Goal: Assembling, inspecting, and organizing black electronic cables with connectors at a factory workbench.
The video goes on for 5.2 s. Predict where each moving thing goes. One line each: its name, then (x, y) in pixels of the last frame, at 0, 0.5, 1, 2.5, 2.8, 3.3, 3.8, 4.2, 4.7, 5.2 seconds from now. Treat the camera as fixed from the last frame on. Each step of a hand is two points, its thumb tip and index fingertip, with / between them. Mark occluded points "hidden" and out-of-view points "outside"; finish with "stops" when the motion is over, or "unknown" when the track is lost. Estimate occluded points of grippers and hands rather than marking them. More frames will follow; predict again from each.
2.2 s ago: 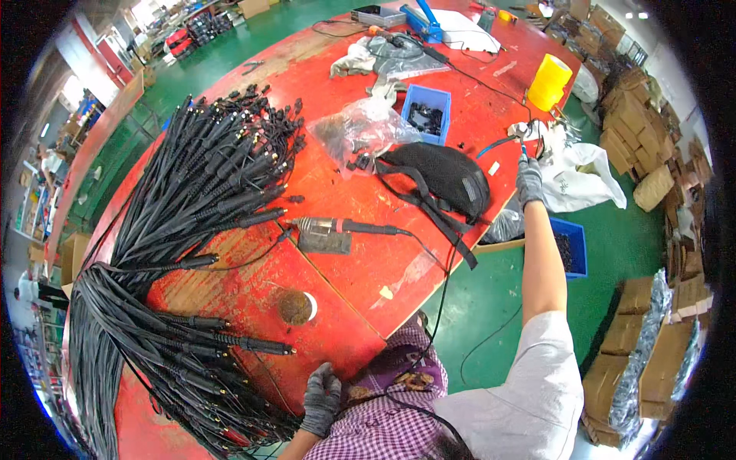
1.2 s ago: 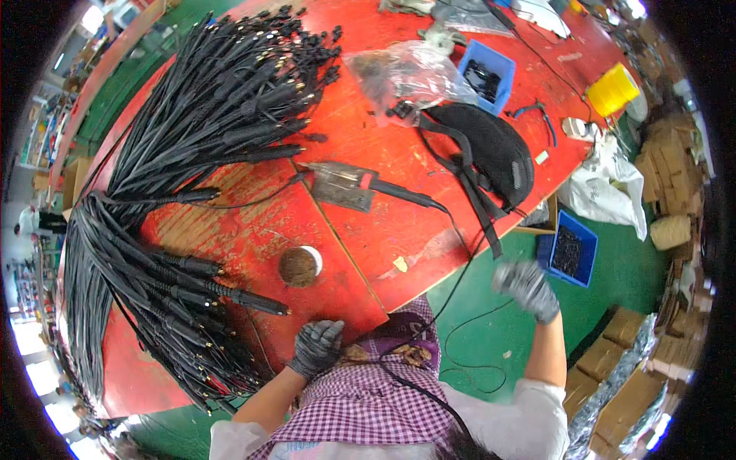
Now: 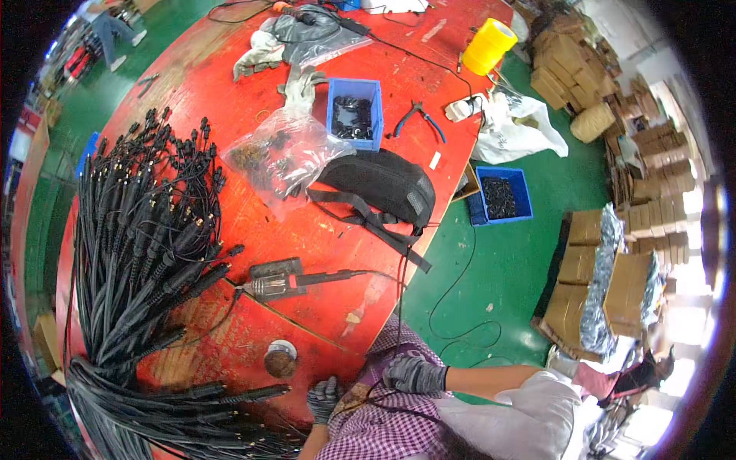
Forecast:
left hand: (337, 387)/(333, 379) (341, 389)/(336, 382) (335, 392)/(318, 387) (458, 118)/(452, 118) (454, 114)/(450, 114) (475, 129)/(466, 114) (505, 207)/(499, 197) (472, 232)/(464, 221) (422, 325)/(425, 325) (432, 362)/(437, 357)
right hand: (396, 385)/(391, 382) (402, 402)/(384, 401) (496, 321)/(486, 320) (450, 116)/(452, 117) (452, 111)/(462, 111) (517, 121)/(515, 119) (515, 174)/(510, 174) (451, 180)/(454, 188) (472, 263)/(471, 265) (461, 317)/(458, 314)

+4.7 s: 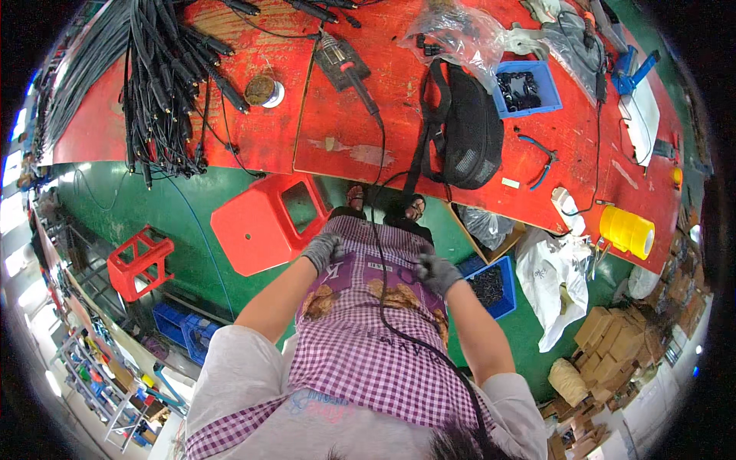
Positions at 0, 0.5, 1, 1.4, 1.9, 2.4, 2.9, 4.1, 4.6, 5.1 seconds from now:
soldering iron with metal stand: (347, 69) (347, 69) (339, 65) (353, 61) (337, 46) outside (688, 174) (609, 358) (632, 294) (630, 234)
left hand: (342, 231)/(343, 235) (307, 253)/(314, 258) (271, 256)/(273, 256) (270, 258)/(273, 249) (234, 270)/(232, 256) (159, 275)/(150, 247) (146, 450)/(135, 379) (620, 371)/(620, 366) (600, 346)/(603, 347) (594, 327)/(598, 324)
right hand: (421, 264)/(418, 263) (363, 264)/(365, 262) (355, 110)/(382, 90) (355, 100)/(366, 103) (353, 95)/(363, 98) (401, 75)/(408, 85) (667, 294)/(657, 288) (598, 381)/(591, 383) (629, 318)/(626, 320) (633, 258)/(630, 259)

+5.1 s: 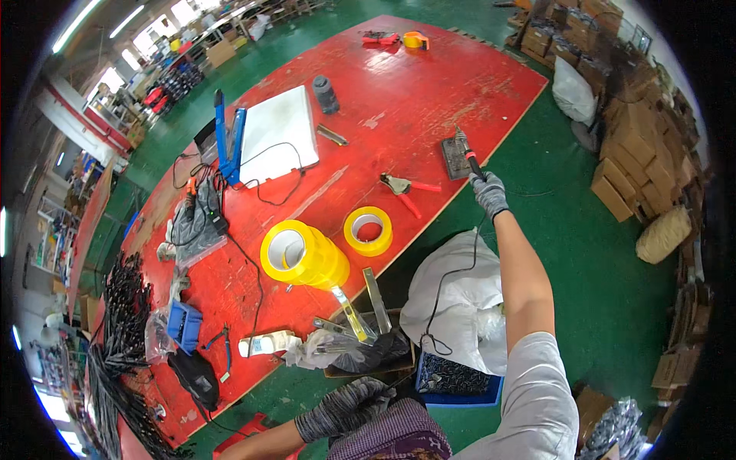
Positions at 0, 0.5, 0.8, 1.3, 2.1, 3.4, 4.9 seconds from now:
soldering iron with metal stand: (463, 155) (447, 142) (440, 140) (436, 145) stops
left hand: (381, 406)/(390, 393) (389, 367)/(398, 350) (402, 327)/(408, 309) (400, 242)/(391, 227) (275, 452)/(274, 442) outside (227, 458)/(224, 446)
right hand: (468, 175)/(472, 180) (448, 150)/(454, 156) (447, 152)/(459, 146) (386, 258)/(373, 235) (400, 122)/(409, 114) (315, 449)/(324, 440) (166, 382)/(170, 374)

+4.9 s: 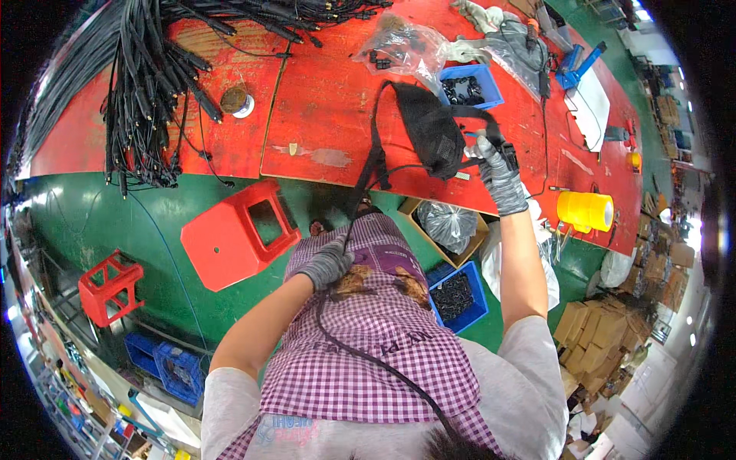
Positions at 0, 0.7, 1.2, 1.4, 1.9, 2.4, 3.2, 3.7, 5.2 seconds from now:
black waist bag: (432, 130) (426, 131) (433, 135) (442, 138) (436, 138) (434, 159) (415, 206) (279, 380) (331, 364)
left hand: (350, 256)/(348, 235) (394, 272)/(392, 257) (282, 310)/(283, 308) (322, 332)/(323, 329) (385, 354)/(386, 352) (385, 359)/(387, 356) (344, 373)/(351, 367) (278, 394)/(278, 385) (269, 417)/(258, 396)
right hand: (481, 144)/(474, 134) (400, 235)/(395, 228) (485, 227)/(479, 220) (521, 189)/(512, 188) (481, 187)/(473, 196) (372, 146)/(366, 145) (423, 96)/(436, 85) (319, 172)/(315, 186) (281, 146)/(282, 150)

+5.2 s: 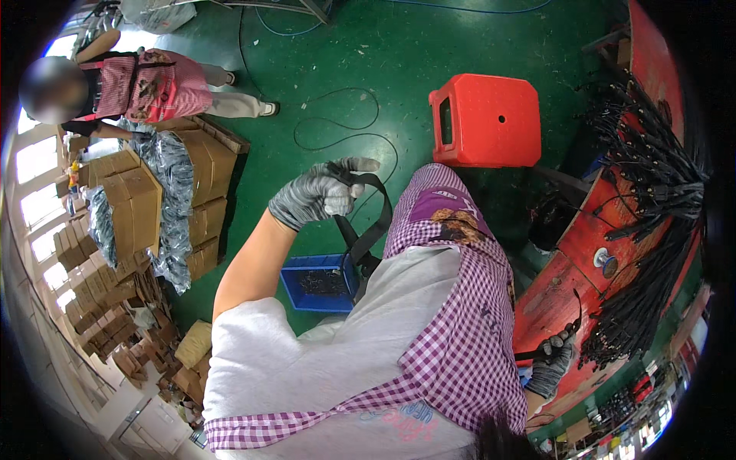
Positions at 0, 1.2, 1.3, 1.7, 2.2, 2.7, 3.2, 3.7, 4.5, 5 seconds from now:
black waist bag: (366, 247) (504, 269) (508, 267) (490, 263) (469, 258) (450, 264) (421, 266) (415, 273) (448, 239) (516, 268)
left hand: (339, 182)/(372, 164) (479, 275)/(496, 268) (480, 268)/(496, 262) (487, 281)/(505, 265) (424, 265)/(408, 272) (396, 250)/(411, 248) (409, 265)/(425, 275) (407, 282)/(407, 278) (445, 208)/(440, 217) (521, 240)/(512, 264)
right hand: (576, 339)/(572, 327) (495, 275)/(492, 246) (501, 272)/(496, 243) (497, 273)/(499, 254) (520, 251)/(510, 253) (495, 281)/(487, 262) (445, 286)/(439, 283) (451, 283)/(437, 272) (553, 243)/(530, 233) (528, 257)/(527, 258)

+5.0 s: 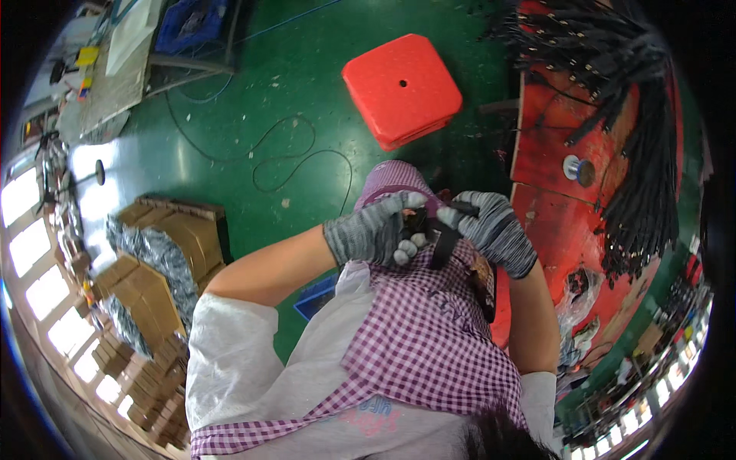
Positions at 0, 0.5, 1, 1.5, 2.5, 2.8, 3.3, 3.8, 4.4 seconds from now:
black waist bag: (435, 233) (454, 218) (436, 239) (455, 276) (421, 222) (431, 229) (424, 237) (434, 249) (449, 250)
left hand: (424, 203)/(427, 232) (426, 254)/(420, 236) (435, 260)/(452, 247) (439, 255)/(439, 259) (409, 234)/(409, 237) (406, 240)/(410, 238) (410, 248)/(415, 243) (413, 244)/(407, 256) (433, 261)/(444, 252)
right hand: (444, 216)/(451, 216) (478, 185)/(470, 187) (457, 139)/(443, 143) (493, 201)/(489, 190) (507, 276)/(496, 269) (484, 295)/(503, 278) (494, 303)/(506, 294) (564, 291)/(551, 285) (465, 272)/(460, 257)

